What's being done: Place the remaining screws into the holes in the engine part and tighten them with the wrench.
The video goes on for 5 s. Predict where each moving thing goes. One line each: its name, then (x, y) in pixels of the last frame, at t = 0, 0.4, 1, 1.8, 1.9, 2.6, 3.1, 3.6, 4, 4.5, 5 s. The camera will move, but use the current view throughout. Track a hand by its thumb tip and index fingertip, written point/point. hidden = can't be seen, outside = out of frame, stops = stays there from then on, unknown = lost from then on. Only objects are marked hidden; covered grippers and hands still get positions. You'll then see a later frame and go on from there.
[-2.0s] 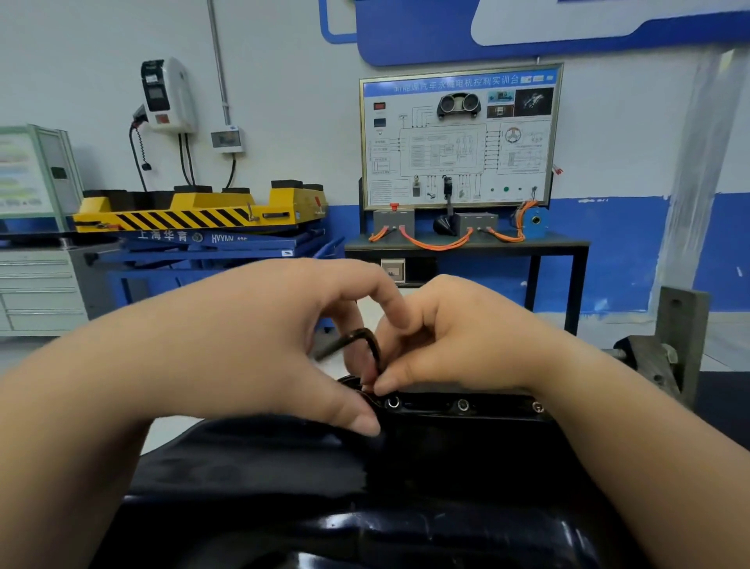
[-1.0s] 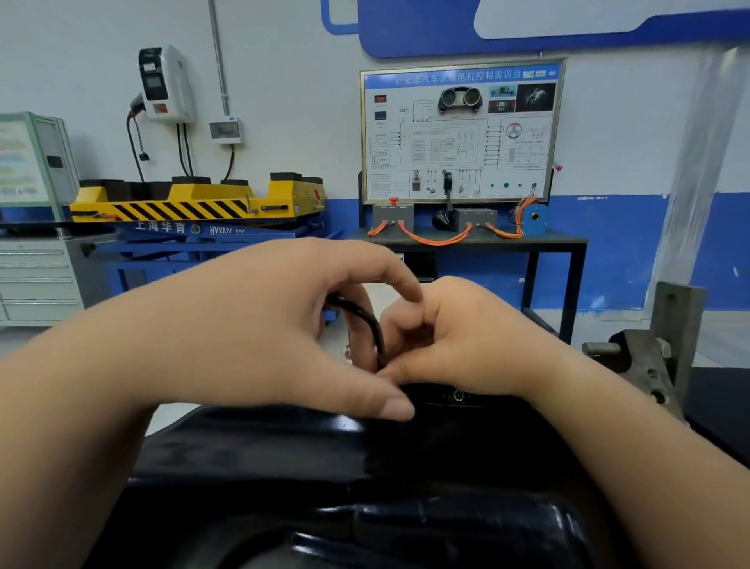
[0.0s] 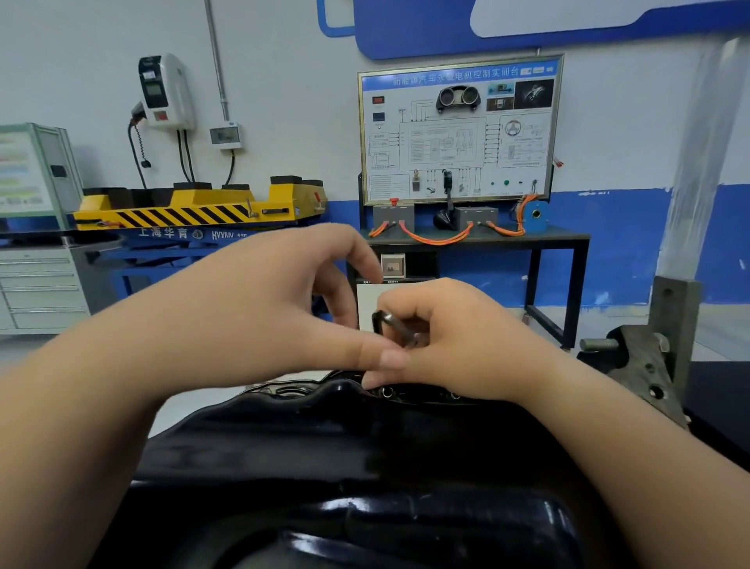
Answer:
black L-shaped hex wrench: (377, 326) (373, 336) (387, 340) (397, 337) (397, 335) (392, 340) (379, 331) (399, 335) (389, 335) (383, 335) (391, 348)
left hand: (421, 383)/(410, 282) (386, 361)/(393, 364) (409, 368)/(398, 358) (415, 398)/(398, 353) (420, 381)/(402, 349) (419, 394)/(394, 324) (408, 366)/(416, 338) (413, 357)/(409, 283) (388, 331)/(423, 340) (401, 264)/(403, 252) (435, 342)/(442, 322)
right hand: (352, 381)/(389, 359) (365, 369)/(357, 365) (352, 389)/(366, 358) (370, 383)/(375, 362) (362, 388)/(369, 362) (371, 388)/(389, 374) (379, 360)/(378, 371) (364, 384)/(398, 360) (374, 369)/(358, 355) (358, 387)/(387, 364) (382, 359)/(364, 358)

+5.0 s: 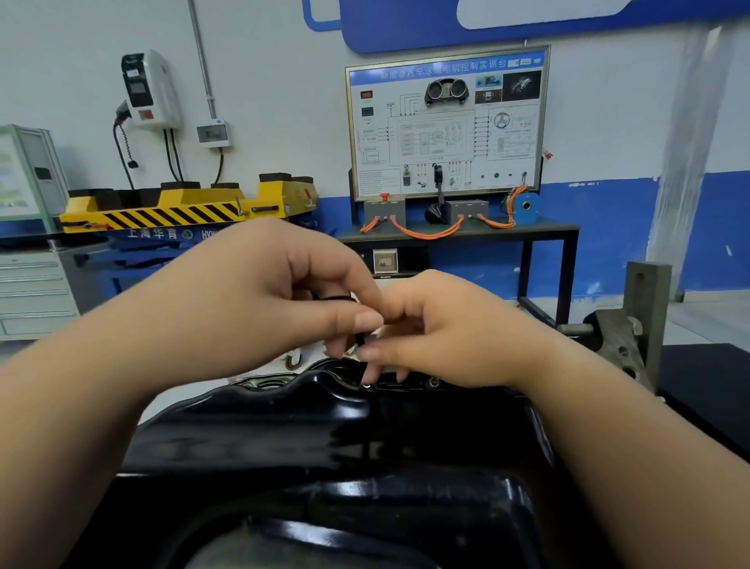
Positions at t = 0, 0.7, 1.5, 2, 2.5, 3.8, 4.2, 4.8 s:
black L-shaped hex wrench: (360, 336) (356, 331) (359, 328) (355, 332) (358, 326) (356, 328) (344, 330) hidden
left hand: (394, 327)/(407, 308) (395, 327)/(395, 302) (411, 329)/(403, 293) (407, 310)/(396, 254) (380, 313)/(370, 326) (361, 282)/(374, 270) (360, 304)/(373, 313) (375, 335)/(377, 323)
right hand: (356, 348)/(337, 347) (342, 345)/(332, 342) (332, 359)/(349, 332) (338, 365)/(360, 349) (356, 346)/(327, 347) (334, 364)/(348, 340) (345, 349)/(324, 346) (331, 363)/(342, 340)

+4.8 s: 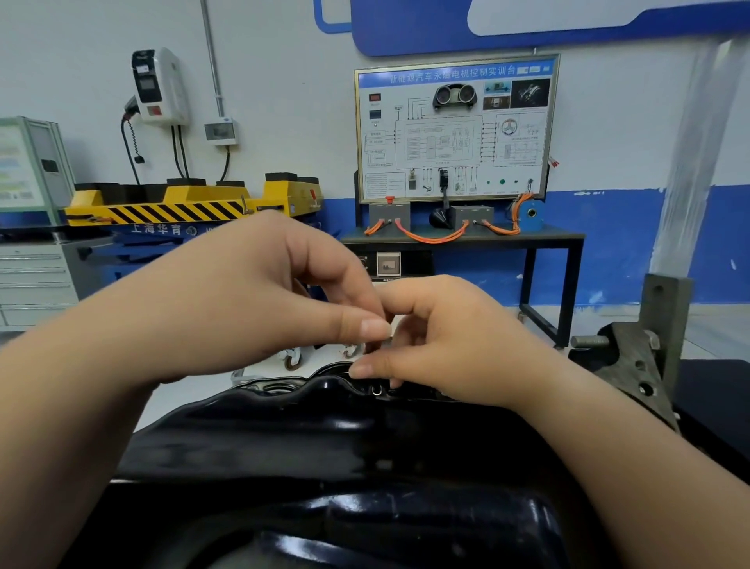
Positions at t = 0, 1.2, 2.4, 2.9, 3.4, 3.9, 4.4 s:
black L-shaped hex wrench: hidden hidden (375, 336) (379, 333) (391, 306) (308, 251) (271, 308)
silver socket screw: hidden hidden hidden hidden (306, 302) (277, 272) (261, 256)
left hand: (399, 344)/(399, 332) (428, 353)/(416, 311) (368, 304)/(386, 345) (379, 292)/(378, 354) (360, 210)/(386, 267) (303, 211)/(309, 253) (293, 254)/(305, 260)
right hand: (344, 370)/(356, 346) (364, 365)/(349, 362) (355, 366)/(364, 356) (357, 370)/(366, 367) (368, 329)/(372, 347) (272, 313)/(299, 293) (270, 287)/(258, 295)

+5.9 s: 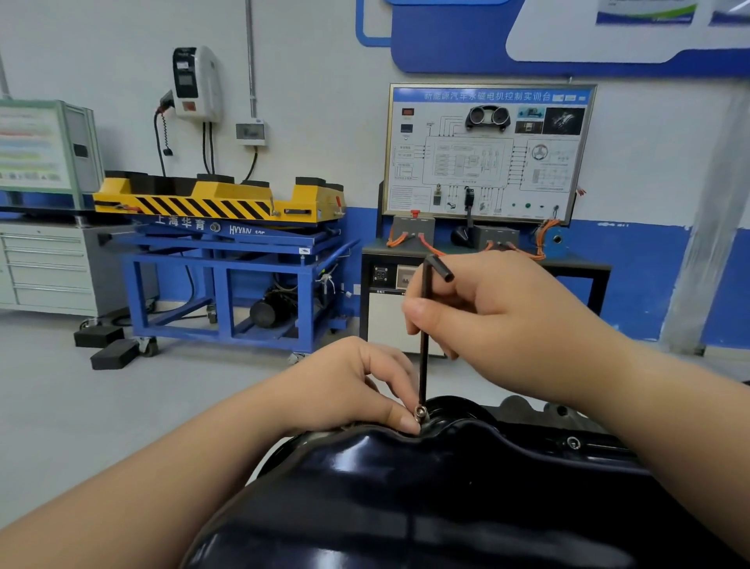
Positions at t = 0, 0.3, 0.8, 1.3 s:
black L-shaped hex wrench: (424, 323) (422, 329) (420, 342) (414, 351)
left hand: (427, 434)/(428, 420) (424, 432)/(424, 419) (415, 430)/(420, 416) (411, 425)/(404, 408)
right hand: (401, 302)/(412, 329) (399, 311)/(406, 341) (393, 353)/(411, 372) (412, 363)/(391, 386)

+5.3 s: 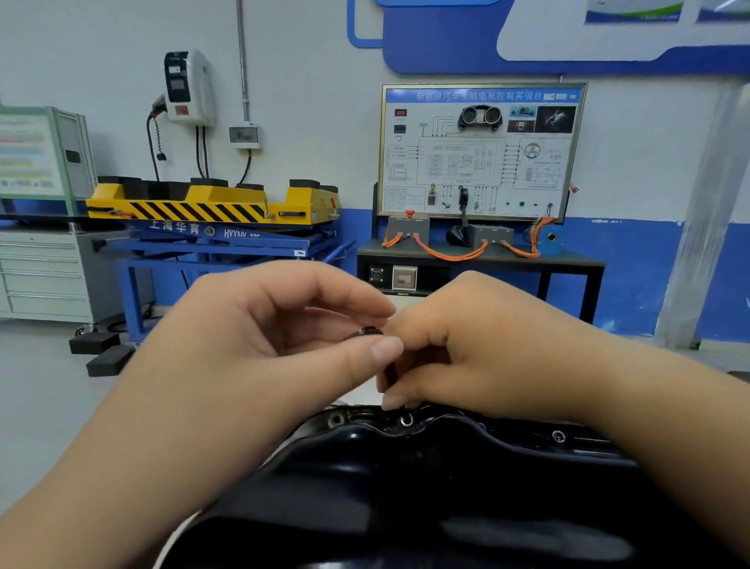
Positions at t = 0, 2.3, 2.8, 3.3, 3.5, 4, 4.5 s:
black L-shaped hex wrench: (388, 366) (416, 367) (406, 353) (407, 364) (402, 366) (399, 362) (402, 388)
right hand: (375, 405)/(381, 393) (384, 406)/(394, 412) (368, 424)/(395, 383) (393, 410)/(410, 418) (376, 426)/(404, 399) (394, 412)/(395, 416) (378, 435)/(383, 389)

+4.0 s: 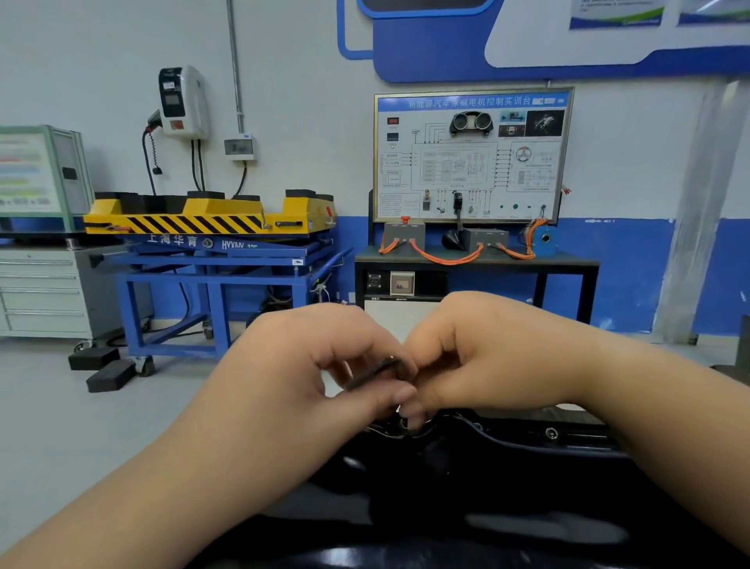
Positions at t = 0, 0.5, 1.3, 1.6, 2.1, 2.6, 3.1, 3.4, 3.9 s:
black L-shaped hex wrench: (396, 367) (399, 391) (412, 385) (408, 368) (410, 378) (415, 370) (414, 360) stops
left hand: (426, 397)/(425, 382) (424, 425)/(411, 397) (422, 419)/(420, 392) (432, 426)/(442, 381) (421, 414)/(424, 392) (427, 409)/(416, 388) (425, 397)/(429, 384) (431, 411)/(421, 370) (427, 401)/(430, 388)
right hand: (393, 415)/(394, 418) (378, 436)/(382, 394) (394, 421)/(381, 406) (398, 419)/(402, 416) (398, 419)/(382, 408) (383, 433)/(406, 404) (395, 407)/(395, 418) (386, 414)/(395, 399) (390, 407)/(434, 404)

